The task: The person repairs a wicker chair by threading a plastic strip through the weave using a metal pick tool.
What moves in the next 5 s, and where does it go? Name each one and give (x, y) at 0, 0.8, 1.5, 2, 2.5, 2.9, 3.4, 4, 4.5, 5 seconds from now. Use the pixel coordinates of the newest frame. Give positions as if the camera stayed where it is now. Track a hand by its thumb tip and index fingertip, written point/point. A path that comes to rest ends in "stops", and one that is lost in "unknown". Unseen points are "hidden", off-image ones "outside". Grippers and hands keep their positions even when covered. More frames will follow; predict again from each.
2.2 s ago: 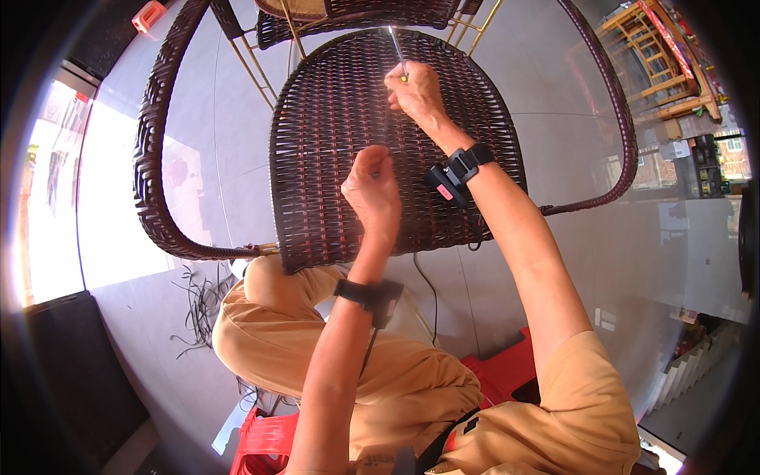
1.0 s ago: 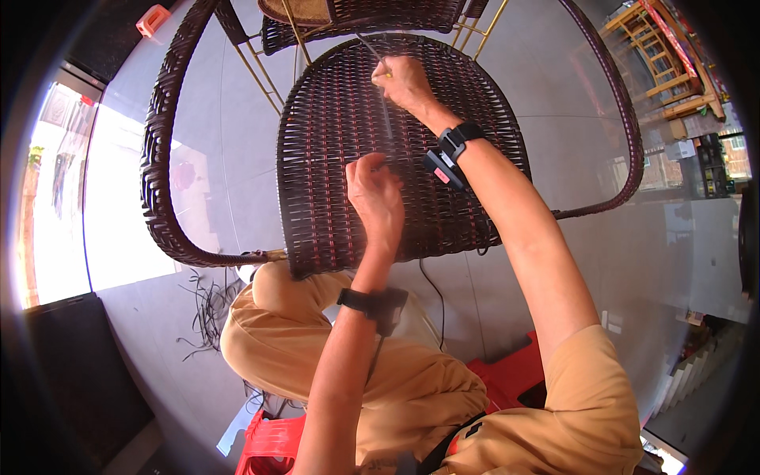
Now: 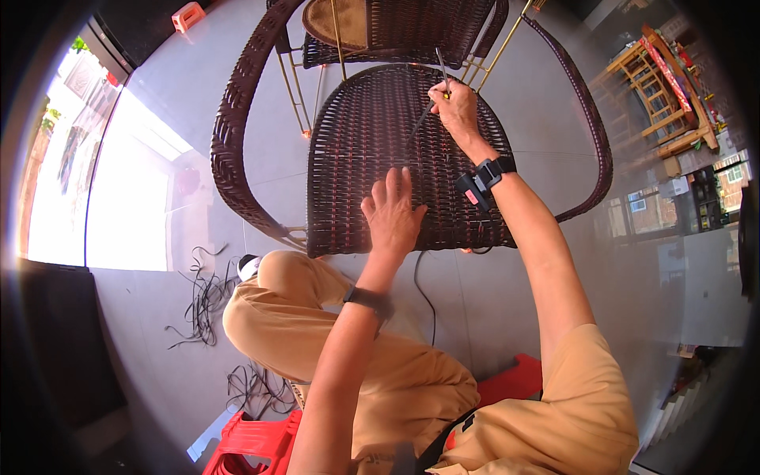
metal pick tool with yellow handle: (444, 77) (410, 74) (402, 78) (479, 152) (462, 274) (449, 283) (443, 293) (433, 298) (466, 277) (471, 276)
dark plastic wicker strip: (423, 116) (410, 127) (405, 132) hidden hidden hidden hidden hidden hidden hidden
left hand: (423, 210)/(406, 169) (422, 215)/(409, 176) (416, 216)/(405, 177) (367, 192)/(370, 178) outside outside outside outside outside outside/(403, 473)
right hand: (430, 89)/(432, 94) (406, 85)/(407, 91) (405, 89)/(411, 91) (466, 163)/(468, 153) (438, 281)/(435, 276) (425, 291)/(420, 284) (422, 298)/(419, 291) (416, 301)/(413, 294) (452, 281)/(448, 273) (452, 280)/(450, 273)

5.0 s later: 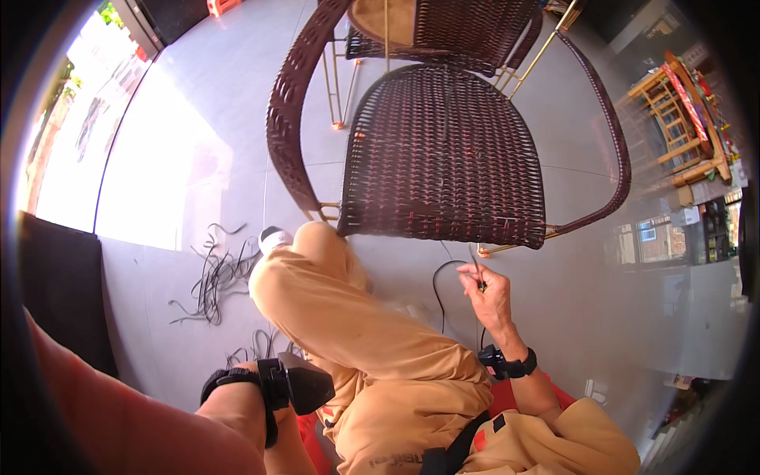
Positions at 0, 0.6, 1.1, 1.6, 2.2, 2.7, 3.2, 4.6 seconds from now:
metal pick tool with yellow handle: (479, 273) (491, 170) (491, 180) stops
left hand: (400, 450)/(436, 412) (412, 209)/(421, 190) (407, 222)/(427, 188) (407, 226)/(428, 193) (414, 222)/(430, 198) (434, 189)/(422, 192) (421, 184)/(413, 187) (419, 214)/(428, 188)
right hand: (460, 275)/(458, 268) (490, 179)/(492, 175) (496, 183)/(497, 180) stops

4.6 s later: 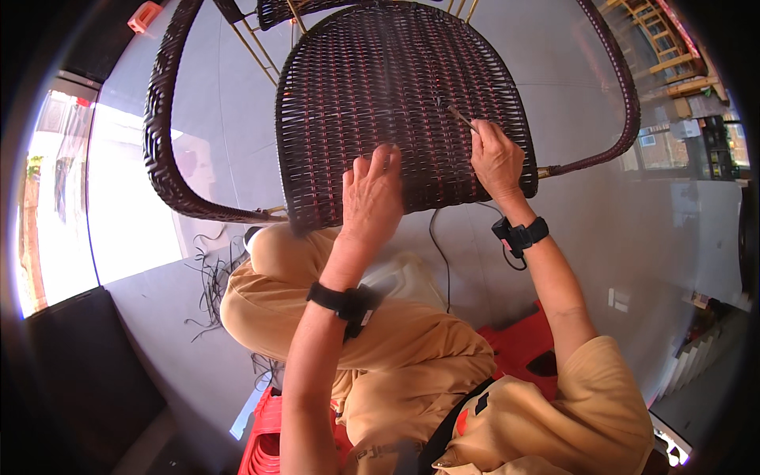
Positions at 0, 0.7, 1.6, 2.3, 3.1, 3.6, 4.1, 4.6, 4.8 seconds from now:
metal pick tool with yellow handle: (470, 126) (476, 124) (470, 125) (416, 54) (426, 70) (430, 70) (430, 72) (429, 72) (434, 58)
dark plastic wicker strip: hidden hidden hidden (385, 49) (392, 45) (409, 44) (405, 46) (399, 46) (396, 39)
left hand: (390, 186)/(394, 152) (397, 187)/(400, 148) (391, 175)/(397, 145) (393, 169)/(391, 154) (327, 137)/(330, 135) (359, 150)/(361, 144) (396, 188)/(399, 148) (420, 181)/(403, 143) (347, 144)/(346, 135)
right hand: (476, 129)/(477, 124) (482, 129)/(481, 122) (477, 129)/(479, 124) (401, 69)/(408, 75) (395, 60)/(398, 59) (399, 61)/(406, 60) (400, 65)/(405, 66) (401, 62)/(407, 62) (405, 44)/(408, 51)

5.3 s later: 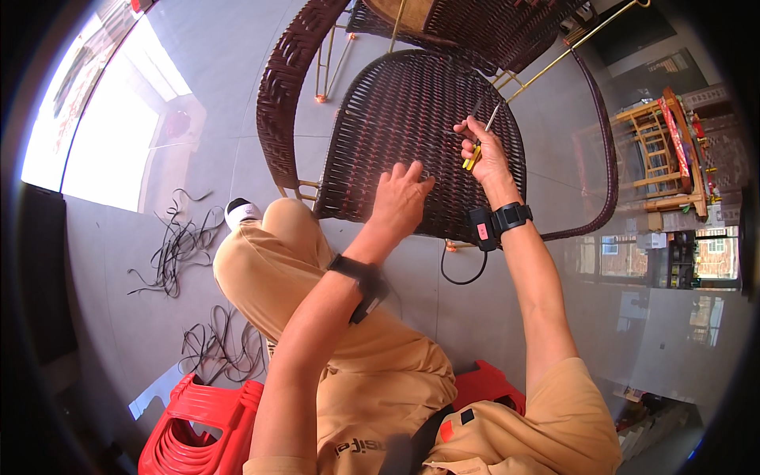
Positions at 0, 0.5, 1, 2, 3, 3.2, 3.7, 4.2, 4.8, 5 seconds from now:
metal pick tool with yellow handle: (483, 137) (496, 183) (511, 214) (511, 210) (512, 212) (513, 211) (473, 120) (464, 129) (457, 157) (461, 144)
dark plastic wicker strip: (456, 104) (456, 104) (456, 104) (456, 104) (456, 104) (456, 104) (456, 104) (445, 109) (444, 133) (438, 121)
left hand: (414, 193)/(429, 180) (413, 173)/(408, 169) (412, 168)/(408, 164) (413, 170)/(412, 165) (413, 172)/(419, 170) (412, 171)/(419, 167) (418, 160)/(414, 159) (418, 124)/(416, 124) (424, 123)/(427, 131) (426, 120)/(427, 128)
right hand: (470, 115)/(468, 122) (480, 170)/(476, 171) (493, 204)/(490, 206) (492, 203)/(488, 207) (492, 205)/(489, 209) (493, 204)/(490, 208) (454, 110)/(450, 114) (444, 117)/(442, 120) (444, 149)/(437, 150) (458, 158)/(456, 147)

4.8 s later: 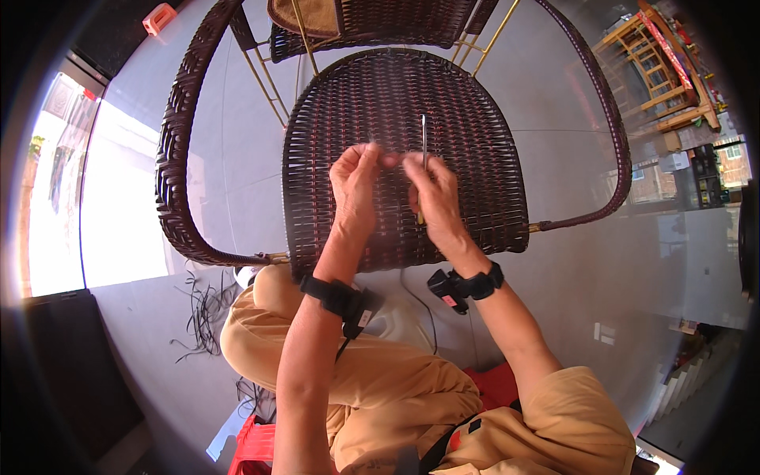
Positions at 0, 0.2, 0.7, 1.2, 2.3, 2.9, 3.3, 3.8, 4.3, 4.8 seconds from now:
metal pick tool with yellow handle: (424, 166) (427, 146) (423, 167) (416, 167) (408, 164) (407, 167) (408, 165) (409, 167) (413, 157) (410, 158)
dark plastic wicker strip: (391, 156) (379, 144) (390, 155) stops
left hand: (373, 143)/(380, 150) (375, 139)/(380, 146) (387, 153)/(389, 160) (387, 155)/(389, 162) (386, 149)/(387, 155) (385, 144)/(388, 150) (387, 150)/(390, 150) (386, 149)/(383, 155) (383, 152)/(382, 159) (382, 155)/(384, 159)
right hand: (405, 164)/(401, 165) (428, 165)/(423, 151) (429, 176)/(423, 158) (424, 182)/(419, 164) (422, 196)/(411, 162) (418, 197)/(408, 165) (421, 194)/(411, 166) (418, 197)/(413, 165) (424, 170)/(419, 156) (423, 172)/(415, 158)

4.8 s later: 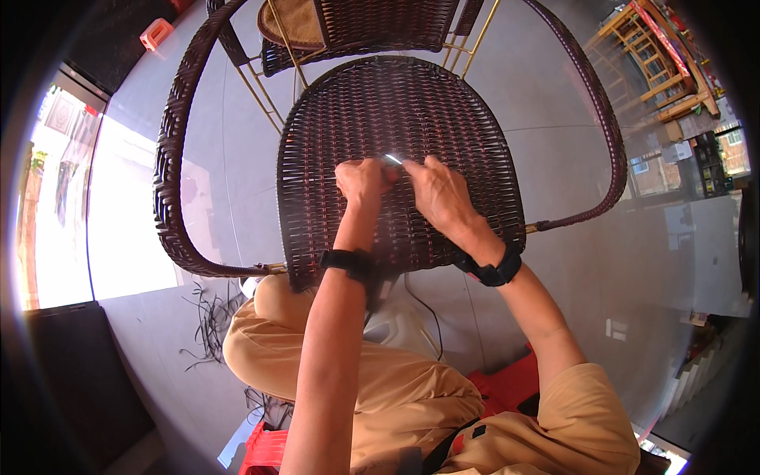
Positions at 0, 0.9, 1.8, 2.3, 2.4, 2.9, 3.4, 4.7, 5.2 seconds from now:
left hand: (377, 162)/(380, 166) (378, 159)/(380, 163) (380, 153)/(376, 158) (382, 160)/(377, 158) (381, 162)/(375, 158) (381, 164)/(369, 157) (385, 165)/(373, 152) (381, 166)/(372, 144) (380, 176)/(372, 145)
right hand: (418, 178)/(408, 164) (416, 194)/(411, 165) (415, 194)/(410, 165) (413, 194)/(410, 166) (413, 193)/(409, 165) (418, 189)/(414, 171) (419, 171)/(417, 156) (412, 179)/(411, 160) (414, 180)/(410, 160)

